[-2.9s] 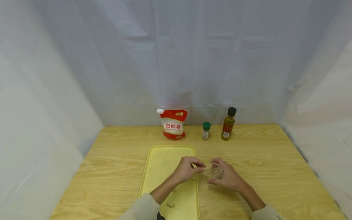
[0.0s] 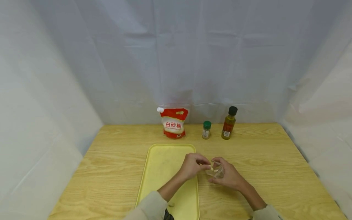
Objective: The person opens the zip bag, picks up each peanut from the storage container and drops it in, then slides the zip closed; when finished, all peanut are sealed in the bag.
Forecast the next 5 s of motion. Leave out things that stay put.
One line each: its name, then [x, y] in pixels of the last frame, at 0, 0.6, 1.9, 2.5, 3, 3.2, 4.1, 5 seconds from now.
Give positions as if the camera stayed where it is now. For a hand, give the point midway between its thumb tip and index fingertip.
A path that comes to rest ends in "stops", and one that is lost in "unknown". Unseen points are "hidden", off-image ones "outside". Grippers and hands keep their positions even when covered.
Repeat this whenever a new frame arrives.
peanut in shell: [173, 188] [173, 188] [173, 188] [177, 181] [192, 172] [199, 169] hidden hidden
left hand: [205, 163] [201, 163] [170, 184] [172, 177] [186, 168] [193, 166] [195, 166] [169, 187]

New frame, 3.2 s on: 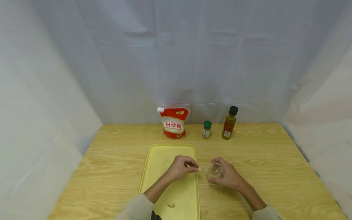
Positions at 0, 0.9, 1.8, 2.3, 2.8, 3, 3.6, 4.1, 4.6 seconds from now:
peanut in shell: [171, 205] [171, 205] [171, 205] [172, 205] [174, 198] [178, 191] [198, 172] [212, 169] hidden
left hand: [193, 167] [195, 167] [169, 188] [168, 200] [170, 195] [173, 189] [193, 169] [205, 167] [210, 172]

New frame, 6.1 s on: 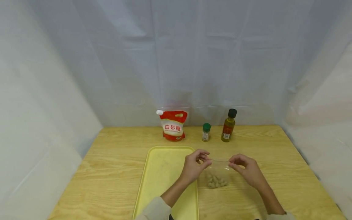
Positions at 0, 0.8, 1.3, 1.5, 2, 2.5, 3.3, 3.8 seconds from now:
clear plastic zip bag: [217, 175] [218, 173] [219, 173] [218, 174] [218, 175] [219, 176] [219, 175] [222, 184]
left hand: [206, 157] [205, 156] [207, 157] [208, 159] [211, 159] [212, 160] [203, 162] [203, 164]
right hand: [222, 160] [222, 157] [220, 159] [218, 159] [215, 160] [214, 161] [226, 161] [226, 163]

